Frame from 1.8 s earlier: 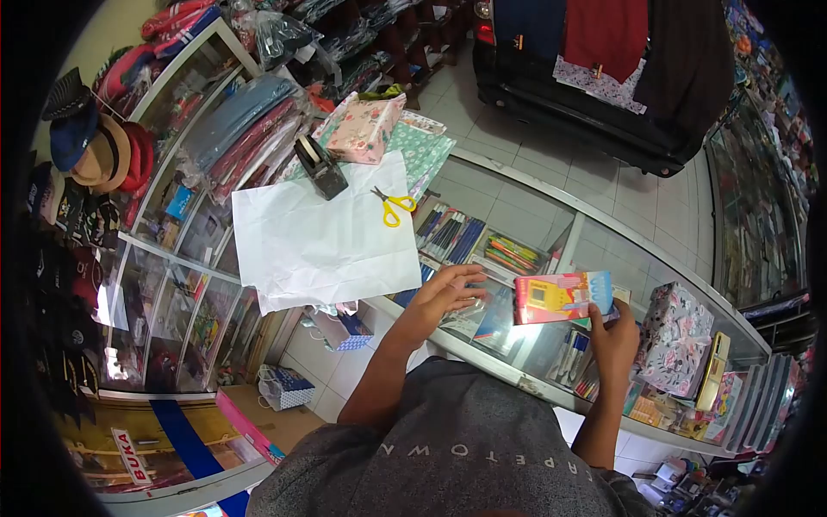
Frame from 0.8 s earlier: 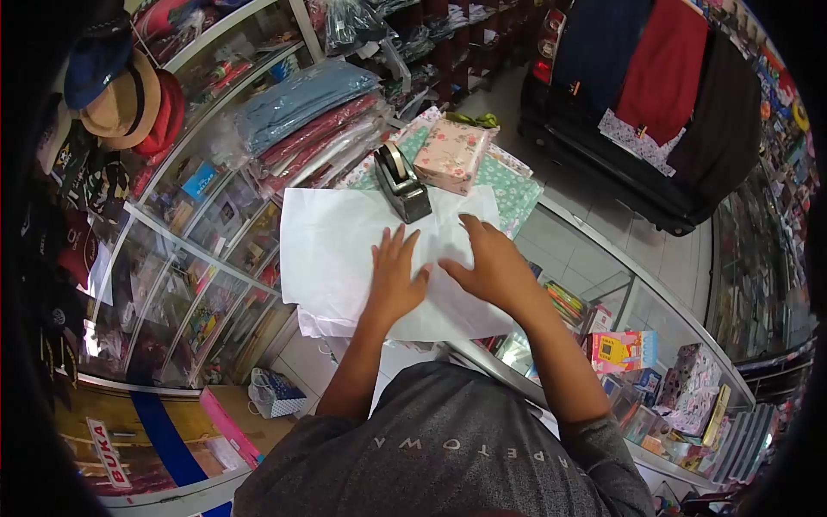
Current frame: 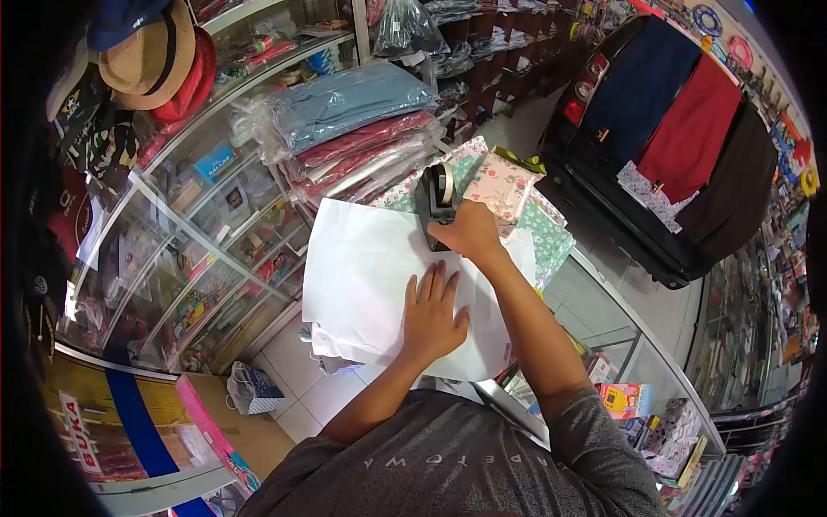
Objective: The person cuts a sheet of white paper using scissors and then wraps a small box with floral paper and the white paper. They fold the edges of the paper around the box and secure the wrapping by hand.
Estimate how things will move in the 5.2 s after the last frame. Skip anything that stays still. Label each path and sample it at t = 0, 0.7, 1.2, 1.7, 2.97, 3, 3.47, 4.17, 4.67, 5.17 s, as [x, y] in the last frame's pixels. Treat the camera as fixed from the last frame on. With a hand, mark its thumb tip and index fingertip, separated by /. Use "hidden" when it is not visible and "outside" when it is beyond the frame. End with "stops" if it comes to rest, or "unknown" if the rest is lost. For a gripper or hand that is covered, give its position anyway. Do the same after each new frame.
yellow-handled scissors: [523, 292] [523, 292] [523, 292] [524, 306] [577, 293] [577, 293] [575, 297] [612, 300] [636, 302] [601, 301]
pink floral wrapping paper with white back: [407, 287] [407, 287] [407, 287] [425, 296] [334, 207] [334, 206] [313, 190] [522, 324] [490, 329] [502, 329]
black tape dispenser: [438, 203] [434, 171] [435, 183] stops
left hand: [463, 310]/[455, 274] [462, 312]/[454, 275] [464, 312]/[456, 276] [498, 387]/[502, 323] [300, 351]/[276, 318] [309, 351]/[270, 324] [321, 356]/[275, 335] [522, 415]/[540, 408] [500, 428]/[537, 390] unknown
right hand: [433, 227]/[457, 229] [399, 195]/[428, 193] [496, 280]/[526, 276] [518, 327]/[538, 316] [566, 311]/[580, 315] [566, 309]/[580, 315] [567, 300]/[564, 303] [607, 316]/[593, 311] [629, 301]/[616, 303] [598, 312]/[603, 310]

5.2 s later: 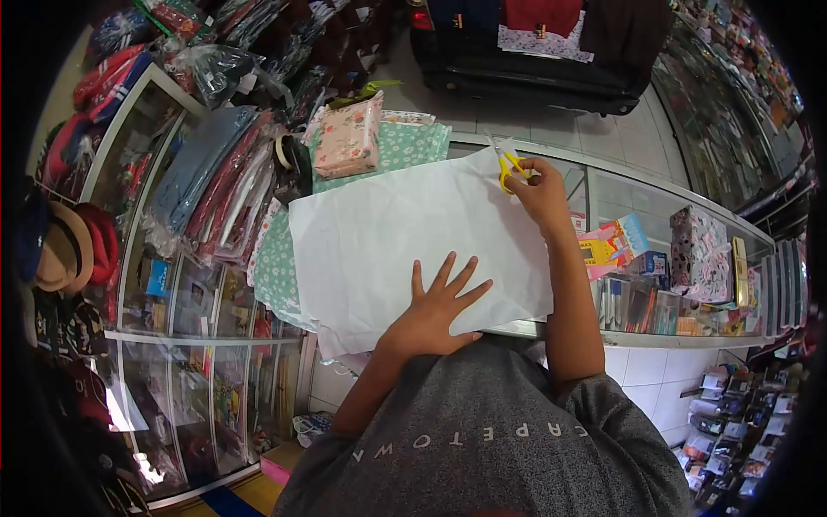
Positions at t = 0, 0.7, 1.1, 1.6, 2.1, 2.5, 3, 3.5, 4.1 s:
yellow-handled scissors: [505, 163] [610, 216] [624, 248] [628, 226] [663, 232] [590, 277] [587, 276] [574, 349] [556, 365]
pink floral wrapping paper with white back: [421, 252] [436, 243] [472, 246] [493, 248] [532, 247] [537, 232] [530, 234] [536, 240] [536, 240]
small pink, yellow and blue box: [611, 246] [611, 246] [621, 252] [634, 240] [664, 251] [660, 270] stops
right hand: [505, 175]/[516, 170] [583, 225]/[624, 219] [603, 255]/[644, 256] [609, 234]/[645, 247] [647, 248]/[677, 248] [587, 303]/[612, 282] [581, 299]/[608, 282] [553, 367]/[565, 361] [550, 372]/[543, 392]

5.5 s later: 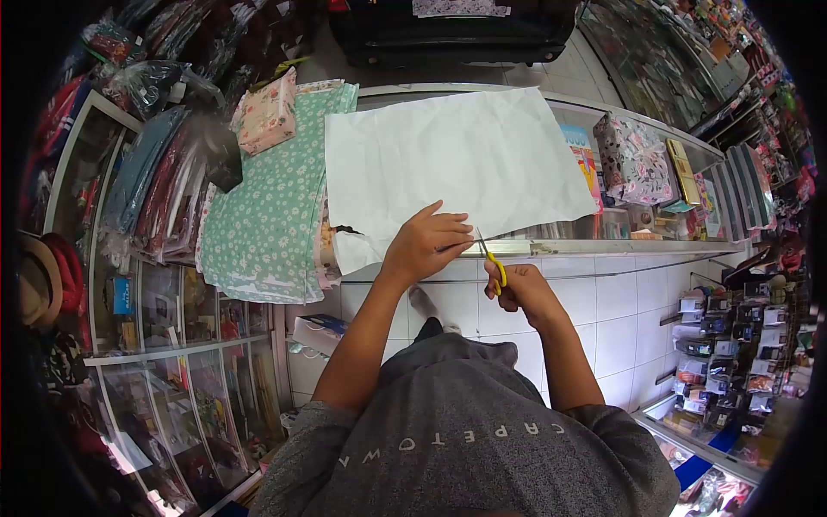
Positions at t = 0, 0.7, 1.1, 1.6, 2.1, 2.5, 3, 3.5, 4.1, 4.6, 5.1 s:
yellow-handled scissors: [492, 260] [494, 258] [490, 251] [487, 247] [485, 250] [490, 246] [485, 238] [482, 237] [492, 239] [482, 230] [481, 223]
right hand: [487, 263]/[496, 290] [488, 258]/[498, 286] [485, 248]/[495, 277] [481, 245]/[487, 274] [479, 254]/[492, 280] [481, 243]/[491, 268] [475, 232]/[490, 263] [473, 232]/[487, 263] [486, 236]/[498, 265] [476, 227]/[486, 259] [482, 218]/[483, 253]

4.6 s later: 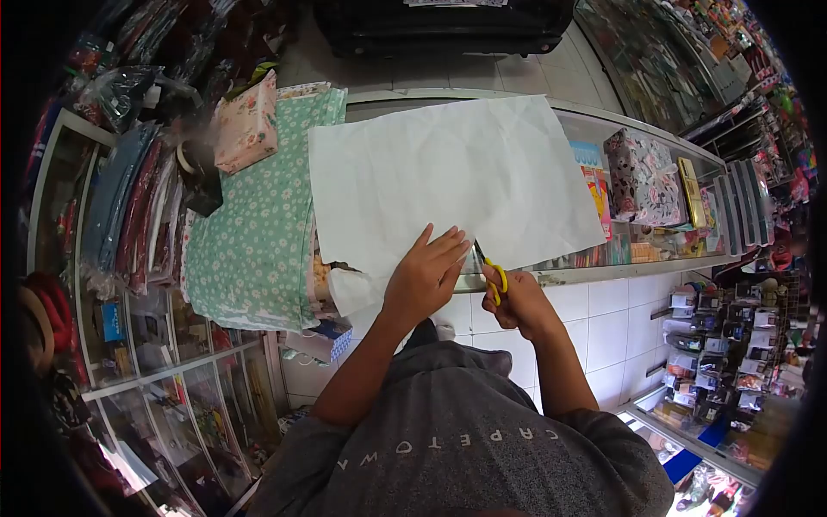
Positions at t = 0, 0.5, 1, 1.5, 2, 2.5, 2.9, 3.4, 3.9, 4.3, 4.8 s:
yellow-handled scissors: [490, 266] [489, 259] [482, 254] [485, 250] [484, 251] [482, 257] [483, 258] [487, 262] [508, 256] [498, 255] [493, 256]
left hand: [459, 260]/[467, 244] [455, 262]/[464, 242] [452, 266]/[463, 245] [452, 266]/[463, 246] [460, 271]/[465, 248] [461, 282]/[462, 254] [441, 236]/[461, 216] [464, 215]/[464, 203] [457, 288]/[440, 261] [449, 268]/[442, 253] [440, 267]/[435, 246]
right hand: [484, 264]/[494, 296] [491, 254]/[491, 291] [476, 251]/[485, 290] [478, 247]/[489, 284] [478, 252]/[490, 282] [476, 263]/[489, 290] [475, 265]/[492, 297] [482, 267]/[491, 302] [499, 263]/[507, 293] [493, 254]/[511, 290] [486, 253]/[504, 288]

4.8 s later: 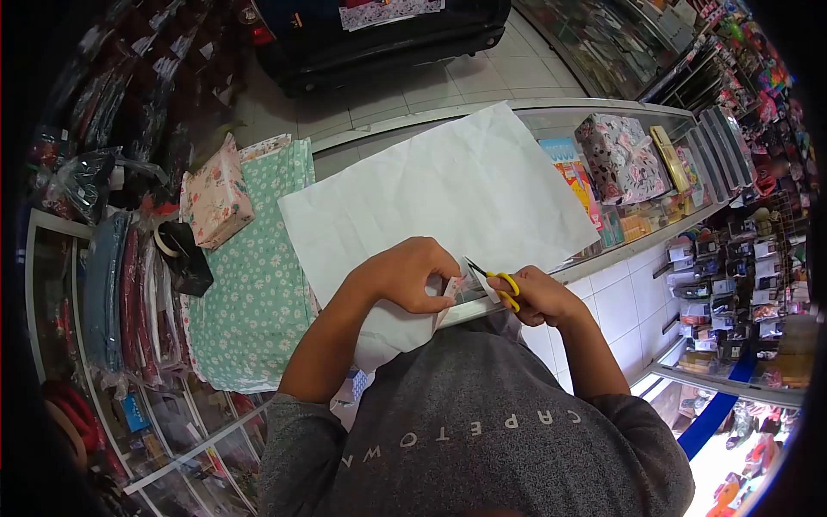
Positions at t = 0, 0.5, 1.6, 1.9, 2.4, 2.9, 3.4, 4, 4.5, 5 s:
yellow-handled scissors: [494, 278] [482, 276] [475, 270] [476, 271] [475, 269] [485, 268] [505, 264] [494, 271] [470, 256] [465, 250]
pink floral wrapping paper with white back: [437, 222] [435, 222] [431, 219] [430, 220] [424, 221] [424, 221] [424, 221] [433, 216] [438, 209] [438, 202]
left hand: [446, 303]/[435, 283] [449, 308]/[443, 290] [455, 310]/[449, 298] [458, 312]/[448, 299] [430, 220]/[432, 192] [425, 220]/[419, 177] [459, 283]/[476, 267] [451, 276]/[457, 275] [448, 276]/[460, 273] [460, 277]/[466, 267]
right hand: [487, 277]/[511, 306] [474, 277]/[502, 305] [471, 279]/[482, 302] [472, 283]/[489, 303] [469, 281]/[496, 299] [481, 266]/[498, 303] [505, 264]/[516, 302] [492, 265]/[504, 307] [462, 256]/[485, 295] [458, 257]/[495, 281]

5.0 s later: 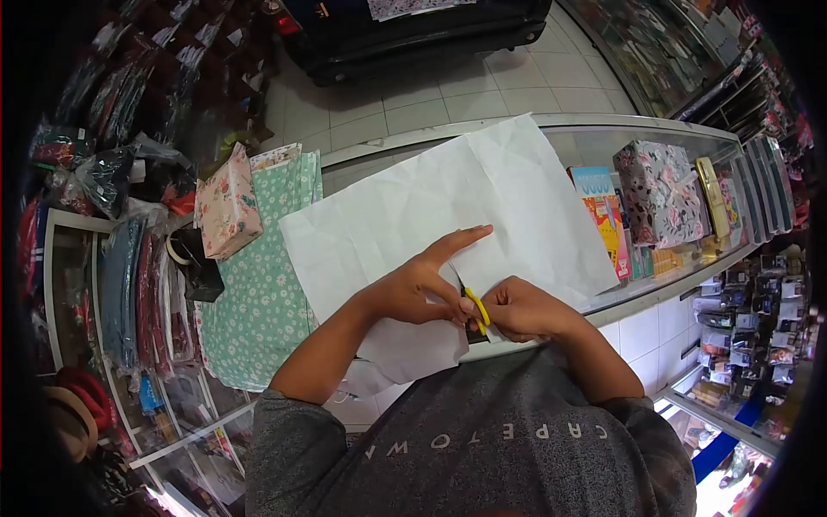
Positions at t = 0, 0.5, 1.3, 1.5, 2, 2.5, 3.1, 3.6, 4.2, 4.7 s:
yellow-handled scissors: [470, 296] [470, 295] [472, 297] [470, 297] [469, 288] [465, 286] [465, 284] [461, 278] [462, 278] [456, 272]
left hand: [461, 324]/[468, 316] [461, 327]/[471, 319] [458, 328]/[468, 323] [456, 329]/[464, 324] [457, 331]/[463, 324] [462, 326]/[467, 320] [460, 329]/[463, 325] [464, 329]/[465, 326] [425, 235]/[434, 198] [418, 227]/[416, 192]
right hand: [461, 304]/[498, 332] [462, 304]/[495, 333] [465, 306]/[492, 334] [466, 308]/[491, 335] [459, 290]/[485, 328] [459, 292]/[479, 325] [458, 291]/[477, 325] [452, 280]/[473, 321] [452, 287]/[481, 315] [443, 279]/[473, 313]

